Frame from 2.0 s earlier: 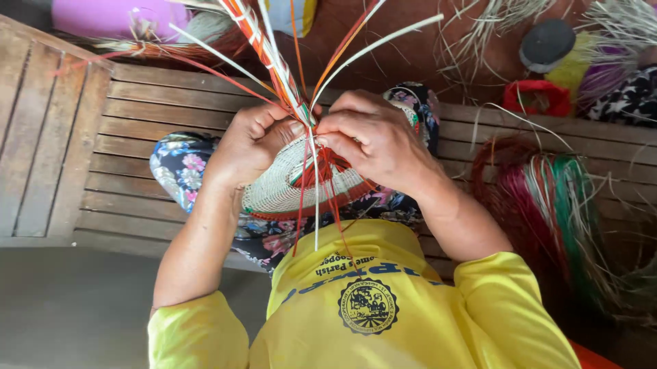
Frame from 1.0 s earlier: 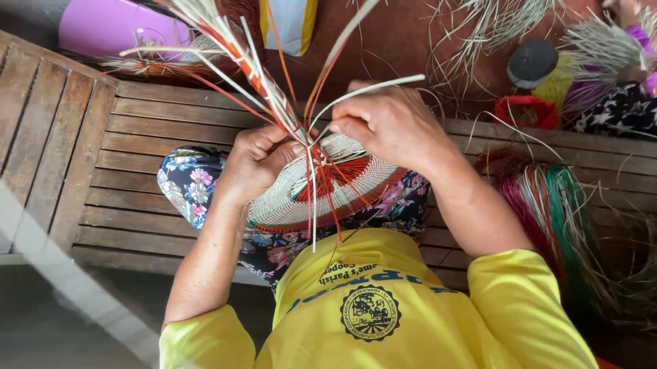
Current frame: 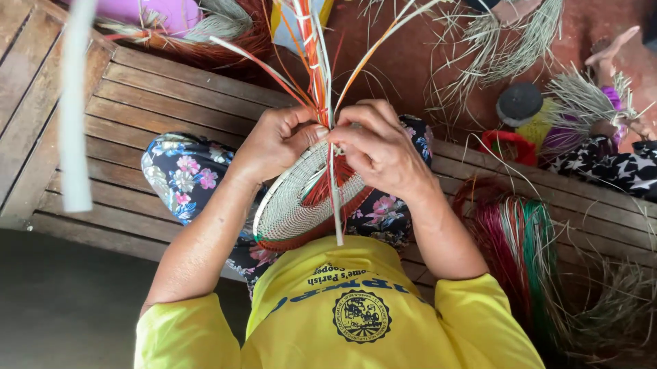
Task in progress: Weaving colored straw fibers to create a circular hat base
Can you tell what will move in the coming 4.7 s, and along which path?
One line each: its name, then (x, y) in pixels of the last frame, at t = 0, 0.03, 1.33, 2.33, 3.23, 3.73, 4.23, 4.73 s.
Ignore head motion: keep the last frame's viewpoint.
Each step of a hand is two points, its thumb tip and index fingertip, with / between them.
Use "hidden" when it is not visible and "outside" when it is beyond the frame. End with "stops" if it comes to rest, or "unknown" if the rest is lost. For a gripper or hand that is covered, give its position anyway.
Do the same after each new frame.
round woven straw piece with fiber bundle: (321, 179) (323, 179) (329, 173) (337, 176) (330, 176) (317, 179) (331, 181) (332, 182)
left hand: (330, 132)/(336, 126) (330, 131)/(336, 126) (323, 133)/(330, 125) (341, 134)/(344, 131) (321, 134)/(327, 129) (311, 136)/(316, 125) (334, 148)/(340, 142) (331, 142)/(336, 141)
right hand: (341, 142)/(324, 143) (342, 142)/(323, 144) (342, 137)/(331, 136) (338, 131)/(325, 124) (328, 136)/(323, 132) (317, 162)/(312, 164) (337, 166)/(322, 151) (340, 154)/(321, 158)

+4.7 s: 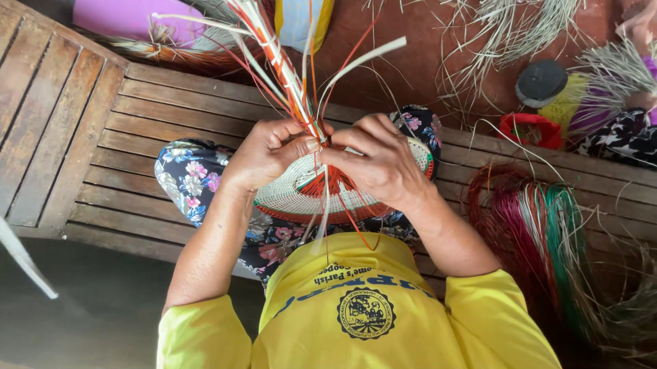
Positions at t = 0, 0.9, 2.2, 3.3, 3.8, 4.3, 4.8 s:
round woven straw piece with fiber bundle: (325, 178) (326, 175) (329, 174) (339, 173) (336, 173) (331, 169) (332, 177)
left hand: (324, 139)/(329, 138) (326, 139)/(327, 141) (328, 140)/(331, 138) (333, 140)/(323, 154) (322, 143)/(320, 150) (324, 136)/(330, 139) (329, 133)/(322, 144)
right hand: (330, 150)/(310, 156) (320, 120)/(303, 110) (333, 157)/(332, 139) (338, 114)/(321, 106) (330, 133)/(315, 115) (325, 218)/(316, 215) (329, 156)/(325, 148)

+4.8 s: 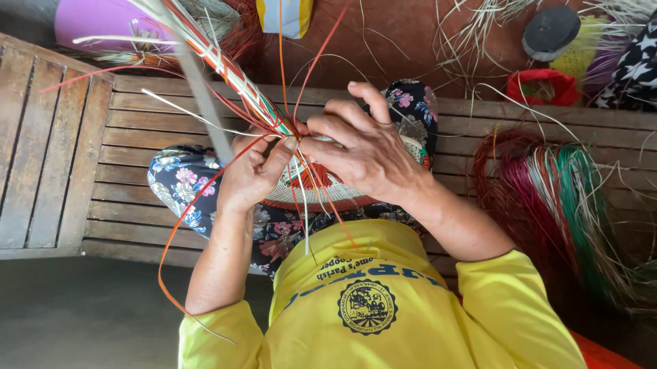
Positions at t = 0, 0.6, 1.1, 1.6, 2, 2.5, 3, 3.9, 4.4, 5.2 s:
round woven straw piece with fiber bundle: (311, 174) (317, 174) (300, 150) (306, 166) (328, 166) (336, 161) (341, 160) (343, 160) (344, 156) (352, 154)
left hand: (302, 128)/(297, 140) (296, 147)/(298, 135) (269, 123)/(274, 110) (271, 137)/(296, 128) (297, 131)/(315, 107) (324, 122)/(339, 104) (331, 121)/(346, 96) (329, 117)/(344, 96) (327, 112)/(340, 89) (338, 109)/(350, 86)
right hand: (305, 152)/(297, 145) (292, 124)/(294, 127) (322, 199)/(316, 179) (307, 198)/(316, 167) (332, 114)/(344, 104) (322, 133)/(316, 117) (350, 101)/(339, 87) (341, 112)/(336, 114) (333, 94)/(331, 98) (338, 110)/(325, 99)

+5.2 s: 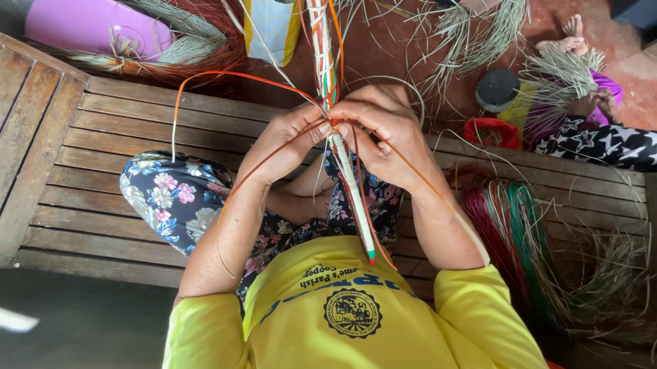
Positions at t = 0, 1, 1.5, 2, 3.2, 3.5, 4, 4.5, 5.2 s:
left hand: (331, 126)/(344, 107) (335, 129)/(347, 111) (330, 126)/(342, 111) (332, 126)/(344, 110) (331, 126)/(346, 114) (334, 128)/(347, 115) (340, 128)/(351, 114) (330, 127)/(340, 121) (317, 116)/(333, 112)
right hand: (338, 123)/(329, 111) (357, 117)/(352, 124) (340, 123)/(340, 108) (351, 119)/(350, 121) (357, 136)/(343, 132) (368, 133)/(353, 129) (356, 140)/(346, 138) (340, 131)/(323, 118) (335, 154)/(327, 155)

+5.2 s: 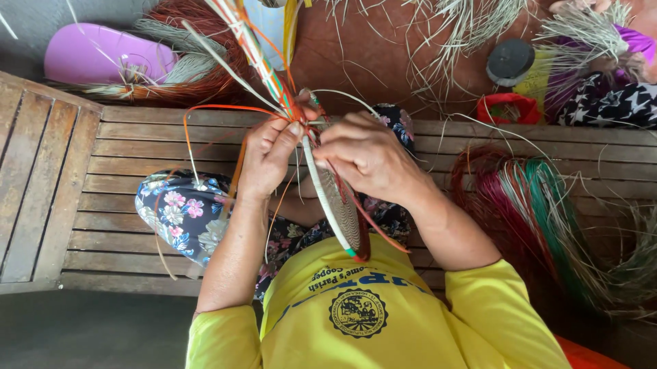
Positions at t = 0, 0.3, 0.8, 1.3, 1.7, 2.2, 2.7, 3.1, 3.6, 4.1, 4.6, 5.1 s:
round woven straw piece with fiber bundle: (323, 174) (298, 170) (311, 181) (310, 176) (307, 174) (312, 175) (313, 174) (314, 173) (315, 173) (307, 176) (314, 176) (321, 175)
left hand: (299, 122)/(316, 115) (275, 115)/(295, 110) (296, 134)/(314, 124) (302, 143)/(301, 120) (282, 141)/(294, 131) (297, 147)/(308, 130) (301, 135)/(309, 126) (307, 132)/(314, 134) (304, 126)/(302, 140) (309, 127)/(311, 133) (312, 131)/(310, 140) (302, 144)/(307, 136)
right hand: (322, 157)/(313, 160) (300, 167)/(291, 166) (309, 161)/(309, 159) (307, 143)/(286, 124) (309, 136)/(304, 122) (307, 114)/(318, 107) (309, 124)/(293, 101) (305, 113)/(284, 95) (305, 122)/(292, 106) (312, 167)/(311, 169) (323, 157)/(308, 151) (294, 115)/(298, 122)

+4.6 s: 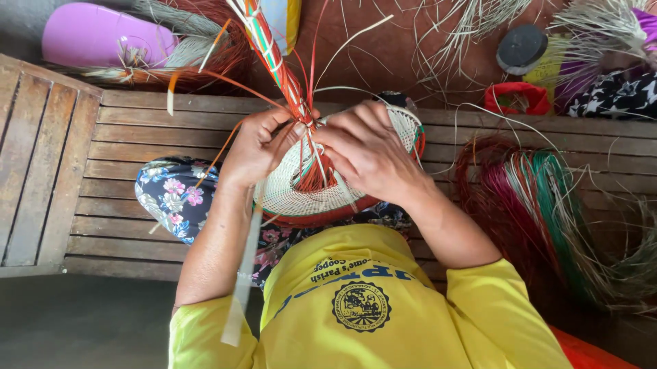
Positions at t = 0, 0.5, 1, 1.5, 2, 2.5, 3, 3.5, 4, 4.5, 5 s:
left hand: (315, 119)/(313, 128) (305, 132)/(310, 124) (297, 131)/(305, 108) (295, 122)/(304, 113) (298, 118)/(306, 123) (302, 128)/(306, 132) (306, 116)/(306, 125) (303, 114)/(306, 124) (297, 119)/(307, 115) (301, 139)/(307, 128) (299, 134)/(308, 128)
right hand: (326, 147)/(310, 140) (297, 102)/(300, 109) (318, 119)/(310, 100) (341, 151)/(323, 139) (306, 172)/(291, 148) (320, 136)/(307, 133) (309, 150)/(313, 148) (310, 164)/(315, 172) (333, 167)/(329, 173) (323, 87)/(324, 94) (303, 127)/(304, 121)

